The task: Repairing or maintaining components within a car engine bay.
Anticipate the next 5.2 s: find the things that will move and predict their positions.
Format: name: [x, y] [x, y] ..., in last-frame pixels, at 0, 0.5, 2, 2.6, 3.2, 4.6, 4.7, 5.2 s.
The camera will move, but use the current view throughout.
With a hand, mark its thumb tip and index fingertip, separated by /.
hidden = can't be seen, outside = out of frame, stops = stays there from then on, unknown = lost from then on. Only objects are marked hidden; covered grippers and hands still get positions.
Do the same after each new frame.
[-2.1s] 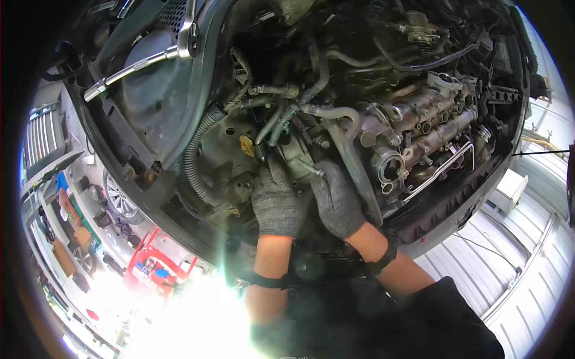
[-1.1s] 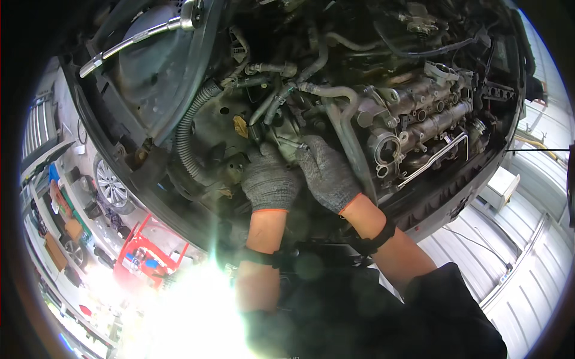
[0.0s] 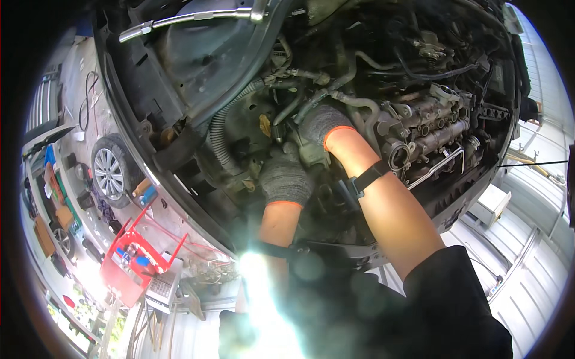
ratchet wrench with red handle: [260, 7] [260, 7] [260, 7] [260, 7] [260, 7] outside outside outside
chrome extension bar with socket: [181, 18] [181, 18] [181, 18] [181, 18] [181, 18] [181, 18] [181, 18] [162, 46]
left hand: [318, 169]/[285, 141] [319, 166]/[286, 143] [317, 165]/[289, 140] [324, 163]/[297, 138] [319, 166]/[290, 140] [327, 161]/[298, 132] [328, 157]/[298, 128] [326, 160]/[299, 133]
right hand: [303, 130]/[303, 123] [306, 123]/[307, 120] [294, 113]/[307, 101] [293, 111]/[296, 103] [279, 39]/[243, 20] outside outside [176, 121]/[182, 106]

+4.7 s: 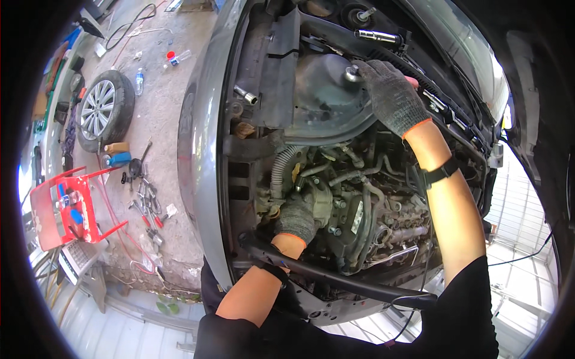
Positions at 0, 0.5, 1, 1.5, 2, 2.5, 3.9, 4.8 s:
chrome extension bar with socket: [247, 95] [254, 80] [262, 65] [361, 135] [344, 193] [325, 189] [339, 190] [326, 190]
right hand: [371, 88]/[358, 63] [248, 122]/[255, 114] [275, 96]/[283, 93] [381, 188]/[356, 180] [357, 208]/[361, 208] [339, 206]/[341, 204] [362, 202]/[360, 201] [338, 197]/[339, 194]

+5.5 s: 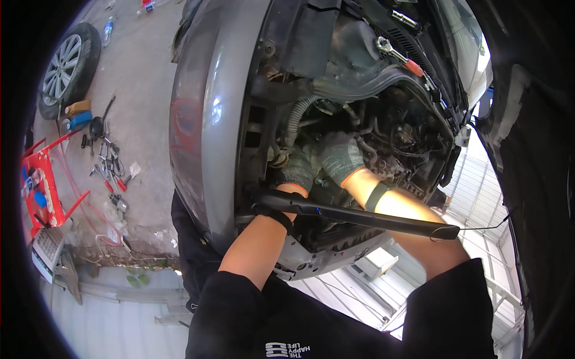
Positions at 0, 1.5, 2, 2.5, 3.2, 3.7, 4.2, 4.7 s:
ratchet wrench with red handle: [402, 58] [402, 58] [402, 58] [402, 58] [402, 58] [402, 58] [397, 47] [340, 175]
left hand: [315, 162]/[310, 143] [301, 157]/[297, 145] [299, 161]/[294, 149] [307, 164]/[300, 148] [302, 183]/[296, 164] [260, 100]/[252, 88] [314, 135]/[329, 120] [326, 152]/[336, 144]
right hand: [322, 151]/[325, 150] [325, 155]/[327, 151] [322, 152]/[321, 148] [327, 141]/[324, 134] [306, 127]/[307, 124] [395, 95]/[401, 95] [378, 64]/[386, 51] [366, 157]/[338, 155]

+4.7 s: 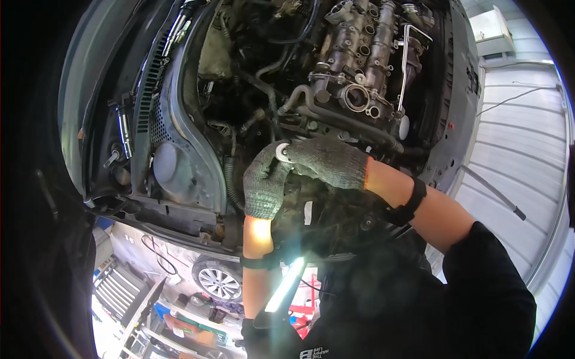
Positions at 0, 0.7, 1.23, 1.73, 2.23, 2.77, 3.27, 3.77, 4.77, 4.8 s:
ratchet wrench with red handle: [314, 160] [297, 193] [279, 191] [270, 174] [281, 124] [253, 105] [304, 98] [332, 92] [303, 95] [300, 99]
left hand: [291, 161]/[284, 144] [267, 146]/[278, 142] [245, 146]/[258, 143] [243, 147]/[252, 141] [235, 175]/[232, 164] [268, 228]/[262, 225] [262, 230]/[256, 230] [268, 232]/[260, 230] [275, 239]/[265, 242] [275, 241]/[265, 243]
right hand: [284, 150]/[290, 162] [266, 159]/[265, 157] [250, 154]/[256, 177] [248, 169]/[250, 173] [261, 163]/[258, 157] [276, 142]/[271, 137] [289, 118]/[290, 112] [309, 107]/[302, 100] [301, 131]/[302, 120] [301, 133]/[302, 121]

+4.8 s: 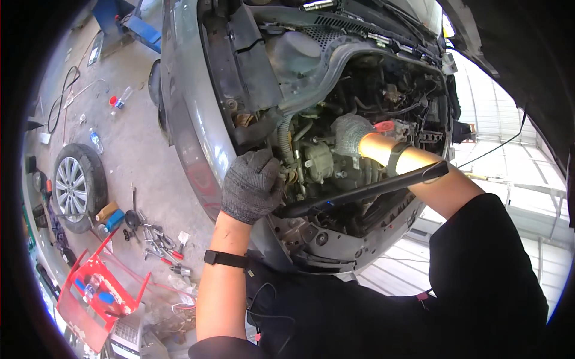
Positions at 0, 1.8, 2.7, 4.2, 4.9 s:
ratchet wrench with red handle: [367, 130] [322, 150] [315, 151] [356, 100] [362, 106]
left hand: [278, 177]/[276, 167] [332, 142]/[337, 138] [341, 130]/[333, 132] [265, 144]/[271, 128] [263, 147]/[268, 131]
right hand: [345, 143]/[347, 139] [326, 141]/[326, 139] [320, 140]/[290, 130] [357, 133]/[355, 127] [360, 141]/[358, 136]

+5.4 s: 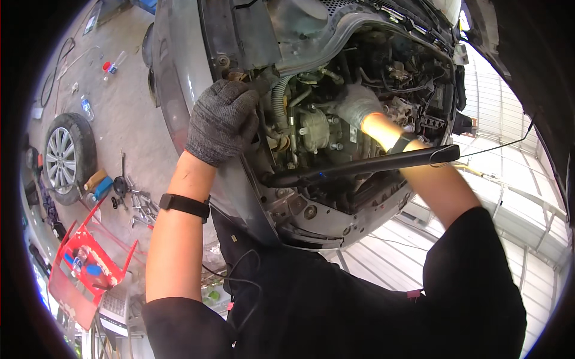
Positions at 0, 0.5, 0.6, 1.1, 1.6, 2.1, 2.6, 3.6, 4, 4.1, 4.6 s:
ratchet wrench with red handle: [361, 109] [358, 130] [367, 96] [342, 102] [371, 112] [348, 96] [347, 91] [350, 82] [341, 71] [342, 70] [335, 90]
left hand: [248, 115]/[254, 97] [247, 117]/[255, 95] [248, 117]/[257, 95] [242, 119]/[247, 104] [352, 136]/[357, 119] [352, 98]/[334, 86] [352, 83]/[330, 79] [353, 85]/[333, 75] [341, 82]/[320, 73] [341, 82]/[321, 72] [339, 95]/[328, 81]
right hand: [339, 111]/[341, 111] [343, 115]/[341, 110] [347, 111]/[344, 107] [325, 102]/[329, 98] [388, 120]/[395, 108] [383, 152]/[389, 150] [373, 115]/[372, 115] [366, 113]/[364, 115] stops

